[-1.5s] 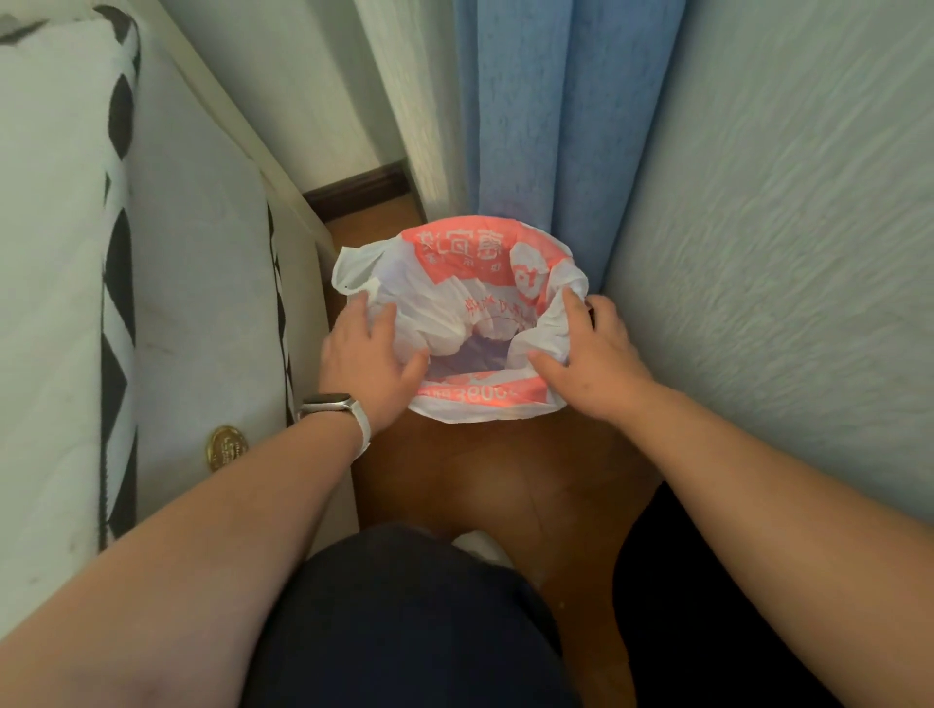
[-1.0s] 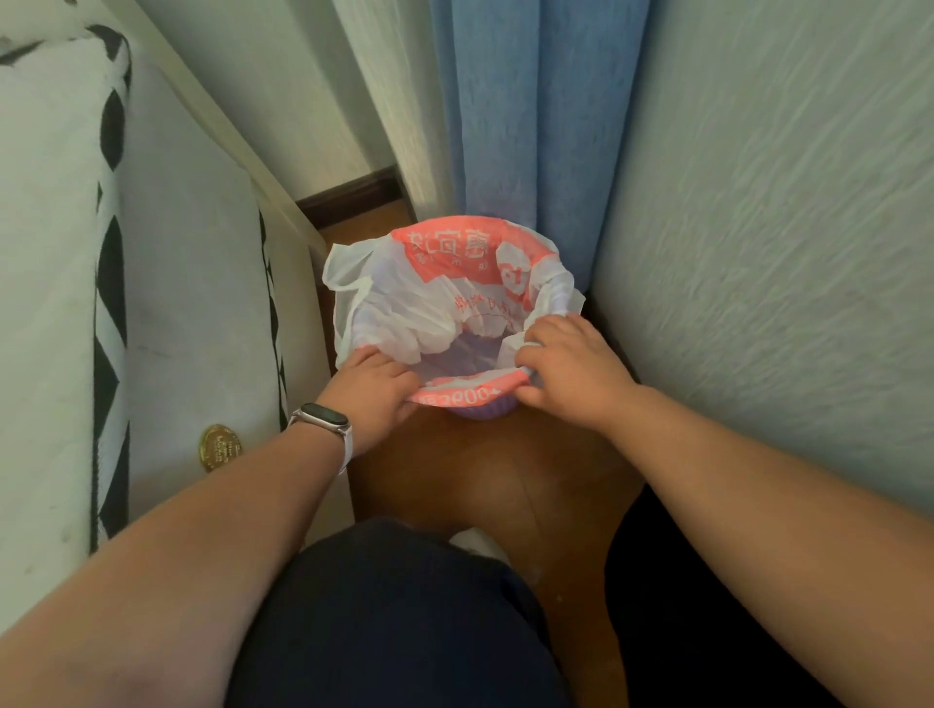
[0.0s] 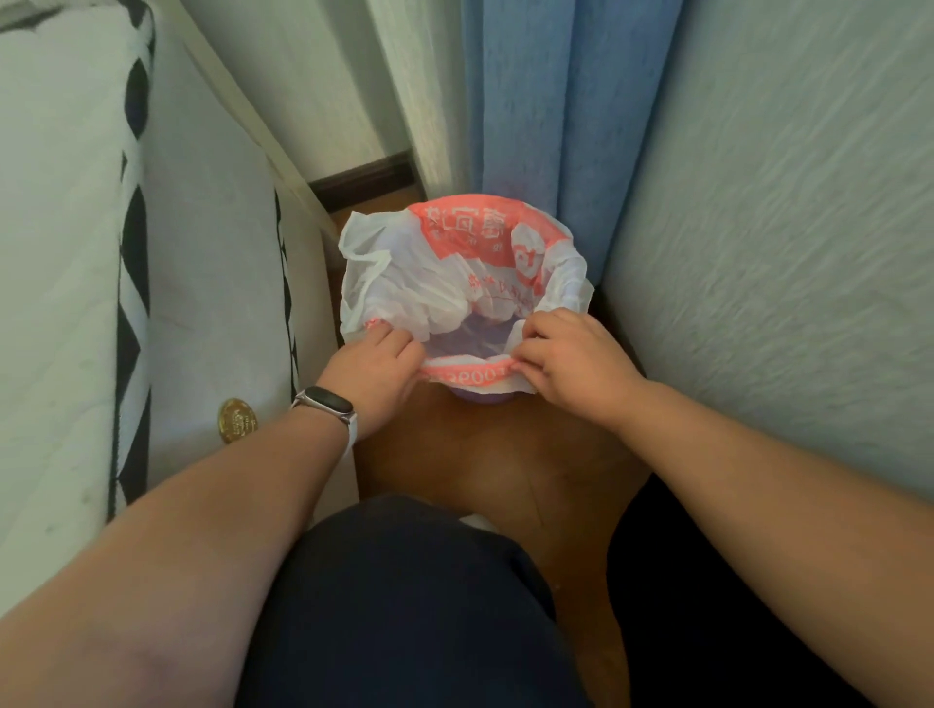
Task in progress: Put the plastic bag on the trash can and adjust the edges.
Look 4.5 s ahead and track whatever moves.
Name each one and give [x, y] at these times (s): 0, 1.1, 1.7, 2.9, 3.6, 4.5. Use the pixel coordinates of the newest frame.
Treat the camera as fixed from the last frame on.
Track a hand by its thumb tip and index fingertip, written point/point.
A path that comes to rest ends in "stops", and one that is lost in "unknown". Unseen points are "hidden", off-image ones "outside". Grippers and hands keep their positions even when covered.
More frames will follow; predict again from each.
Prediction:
white and red plastic bag: [464, 288] [457, 279] [458, 269] [468, 178] [472, 157] [466, 164]
purple perforated trash can: [476, 347] [474, 326] [472, 318] [481, 318] [487, 314] [463, 309]
left hand: [408, 373]/[403, 362] [504, 371]/[499, 357] [498, 366]/[496, 339] [436, 143]/[418, 172] [439, 114]/[396, 168] [472, 134]/[421, 156]
right hand: [513, 368]/[517, 360] [522, 361]/[528, 320] [517, 352]/[516, 327] [484, 152]/[490, 137] [515, 119]/[523, 97] [516, 152]/[531, 133]

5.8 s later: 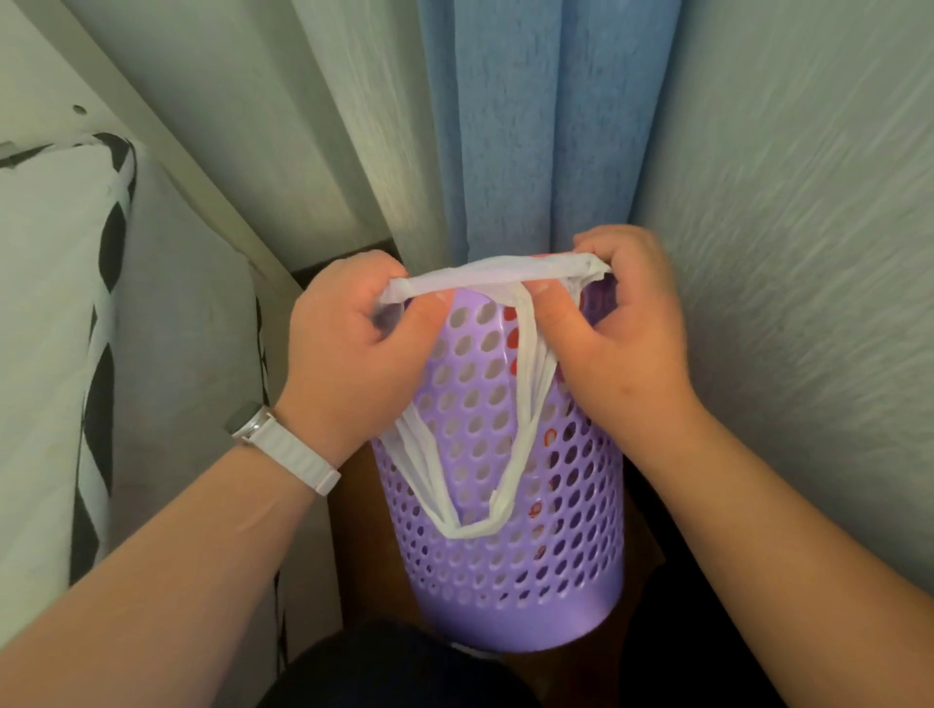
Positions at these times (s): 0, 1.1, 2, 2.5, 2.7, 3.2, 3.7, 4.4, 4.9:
white and red plastic bag: [504, 289] [475, 293] [484, 300] [475, 281] [477, 266] [469, 288] [473, 290] [472, 301] [471, 317]
purple perforated trash can: [504, 460] [487, 459] [478, 460] [482, 444] [471, 430] [464, 437] [475, 432] [491, 474] [477, 467]
left hand: [427, 277]/[396, 320] [430, 280]/[409, 312] [457, 291]/[377, 326] [433, 276]/[374, 321] [401, 262]/[344, 307] [420, 282]/[361, 315] [431, 285]/[400, 229] [447, 293]/[403, 325] [437, 298]/[442, 294]
right hand: [544, 271]/[566, 266] [515, 314]/[507, 315] [553, 288]/[552, 275] [602, 277]/[600, 278] [563, 310]/[565, 319] [542, 287]/[561, 231] [536, 277]/[561, 277] [466, 307]/[504, 285] [500, 300]/[536, 312]

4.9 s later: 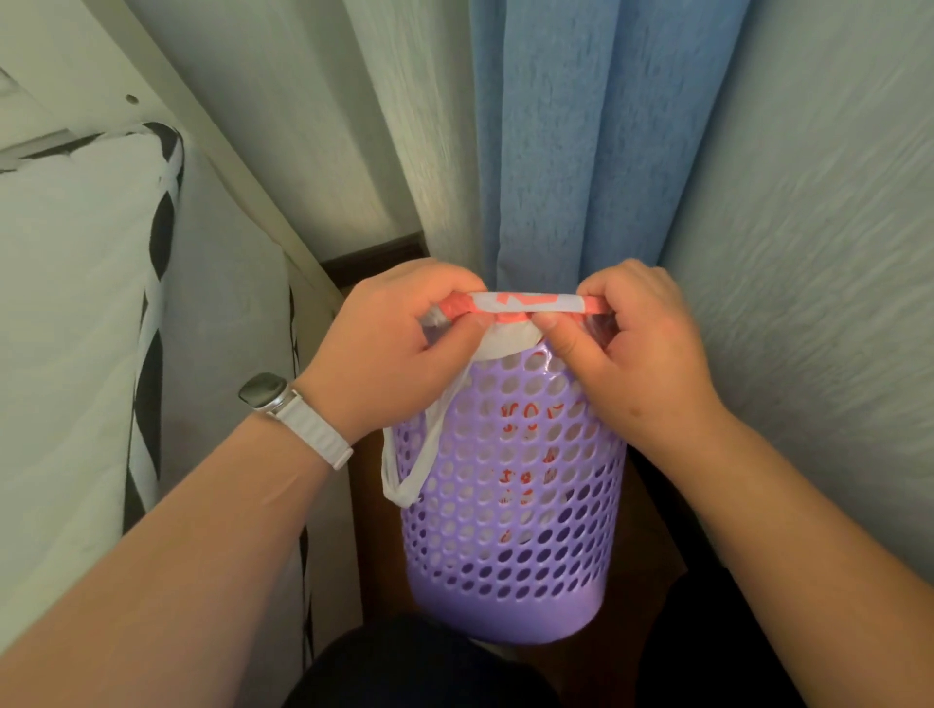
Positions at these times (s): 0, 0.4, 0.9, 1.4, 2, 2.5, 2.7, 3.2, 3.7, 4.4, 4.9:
white and red plastic bag: [511, 318] [511, 312] [509, 291] [510, 284] [514, 291] [529, 301] [546, 298] [525, 327] [539, 314] [525, 305] [530, 298]
purple perforated trash can: [511, 470] [514, 473] [499, 461] [491, 451] [497, 458] [499, 450] [514, 448] [507, 463] [537, 453] [509, 443] [532, 443]
left hand: [479, 299]/[483, 295] [478, 293]/[476, 291] [451, 272]/[451, 273] [444, 270]/[453, 236] [476, 286]/[473, 253] [473, 287]/[454, 294] [468, 279]/[452, 288] [505, 317]/[502, 309] [475, 284]/[470, 298] [500, 284]/[478, 286] [476, 268]/[457, 288]
right hand: [543, 303]/[577, 316] [546, 300]/[577, 310] [570, 283]/[601, 306] [576, 277]/[608, 306] [566, 286]/[599, 306] [558, 304]/[573, 262] [587, 284]/[606, 280] [537, 316]/[564, 286] [597, 282]/[615, 252] [543, 286]/[591, 256] [593, 267]/[629, 242]

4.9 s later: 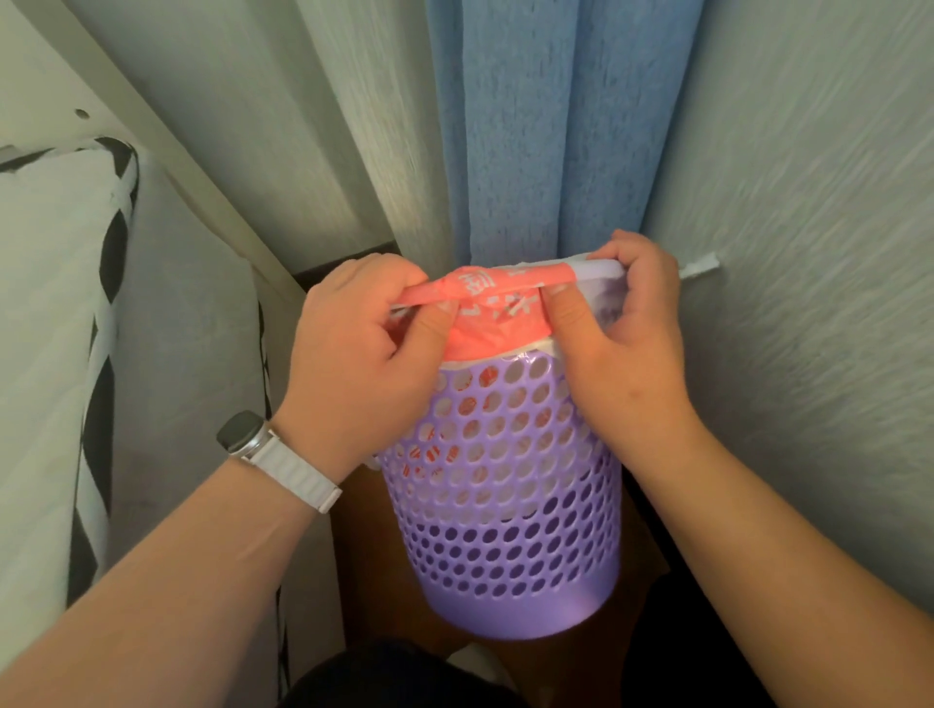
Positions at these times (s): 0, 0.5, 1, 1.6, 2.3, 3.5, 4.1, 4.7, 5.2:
white and red plastic bag: [496, 312] [493, 317] [508, 313] [493, 340] [508, 337] [506, 329] [492, 324] [507, 304] [503, 333]
purple perforated trash can: [504, 460] [474, 459] [494, 470] [479, 474] [493, 475] [490, 465] [480, 460] [474, 473] [477, 472]
left hand: [439, 285]/[422, 304] [466, 311]/[449, 307] [447, 281]/[414, 313] [464, 305]/[451, 319] [445, 292]/[435, 311] [461, 290]/[444, 292] [450, 291]/[433, 305] [492, 316]/[480, 291] [453, 300]/[439, 312]
right hand: [557, 280]/[593, 254] [514, 301]/[545, 275] [557, 291]/[586, 264] [509, 311]/[540, 281] [546, 296]/[567, 255] [554, 284]/[582, 266] [529, 306]/[559, 256] [522, 309]/[555, 296] [533, 312]/[558, 275]

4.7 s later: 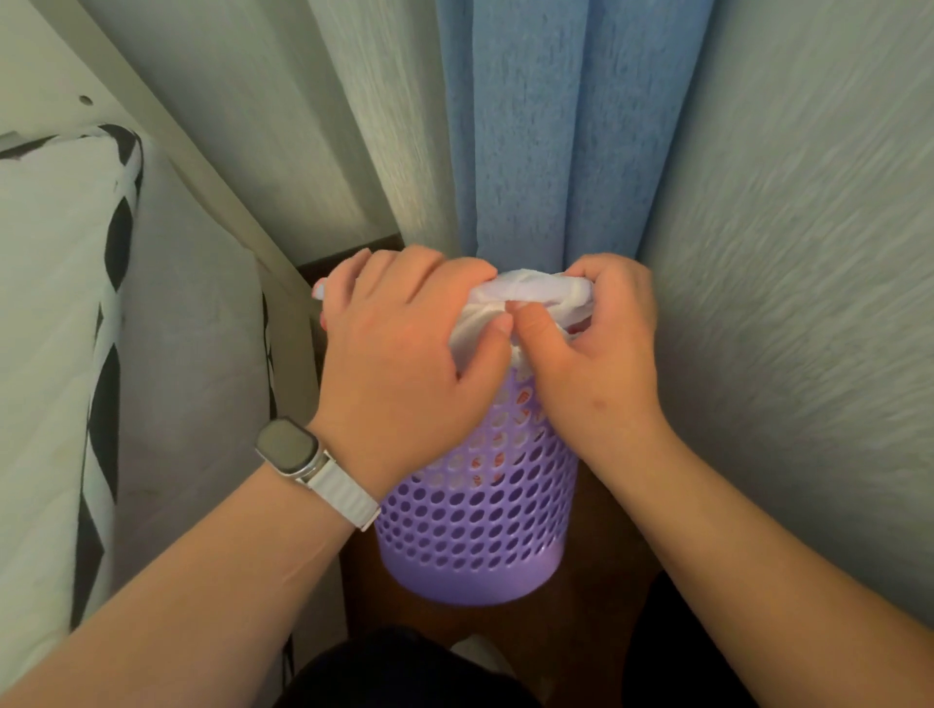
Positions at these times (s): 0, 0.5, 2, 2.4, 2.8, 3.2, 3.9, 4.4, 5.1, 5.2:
white and red plastic bag: [514, 295] [509, 324] [518, 316] [499, 327] [511, 317] [514, 307] [509, 313] [522, 296] [518, 309] [515, 303]
purple perforated trash can: [479, 464] [482, 463] [485, 468] [472, 464] [496, 457] [490, 468] [489, 452] [483, 473] [495, 462] [492, 462]
left hand: [499, 306]/[486, 281] [460, 290]/[445, 302] [498, 301]/[487, 287] [466, 302]/[457, 306] [462, 290]/[451, 305] [488, 304]/[491, 263] [457, 299]/[453, 299] [488, 299]/[483, 271] [445, 288]/[438, 292] [442, 284]/[439, 286]
right hand: [529, 300]/[562, 287] [540, 303]/[565, 266] [542, 291]/[574, 289] [525, 313]/[544, 282] [567, 291]/[592, 266] [537, 297]/[567, 285] [553, 297]/[570, 281] [523, 301]/[564, 287] [563, 291]/[591, 265] [563, 288]/[592, 276]

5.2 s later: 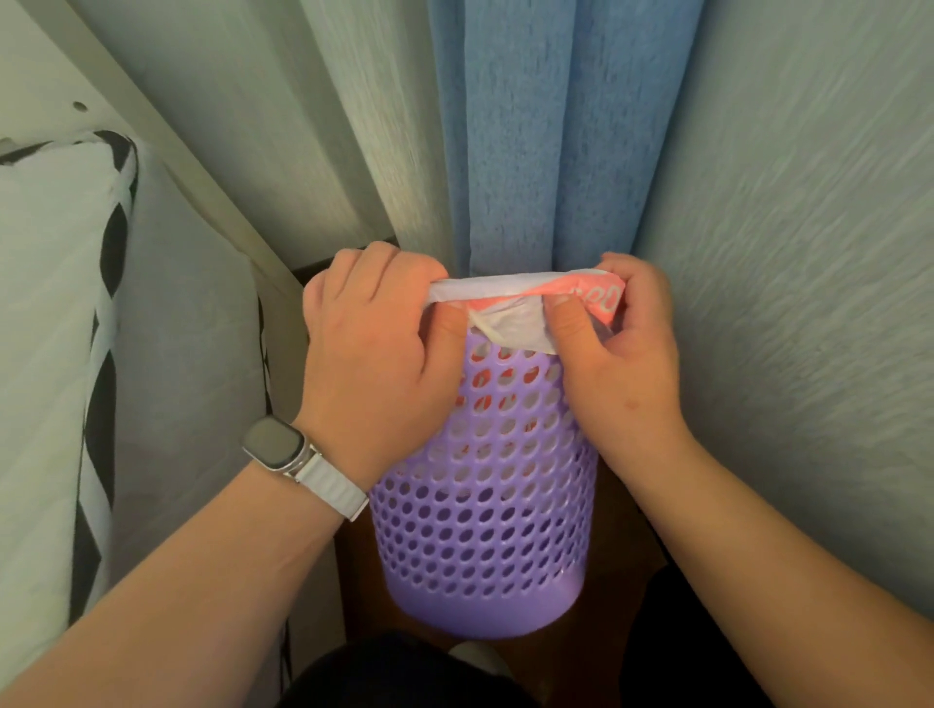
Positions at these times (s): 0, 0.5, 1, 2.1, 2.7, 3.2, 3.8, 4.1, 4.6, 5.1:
white and red plastic bag: [511, 307] [493, 313] [507, 316] [506, 309] [521, 311] [521, 320] [518, 306] [512, 311] [524, 319] [505, 331]
left hand: [438, 289]/[435, 290] [465, 295]/[455, 302] [463, 296]/[449, 300] [458, 293]/[449, 310] [497, 311]/[491, 295] [456, 295]/[458, 302] [502, 302]/[456, 313] [492, 302]/[443, 317] [493, 298]/[419, 324] [467, 301]/[447, 314]
right hand: [558, 291]/[586, 279] [517, 313]/[544, 286] [554, 302]/[564, 285] [550, 303]/[574, 281] [522, 316]/[557, 293] [546, 312]/[557, 269] [534, 310]/[562, 296] [533, 310]/[557, 277] [547, 295]/[581, 288] [523, 310]/[547, 291]

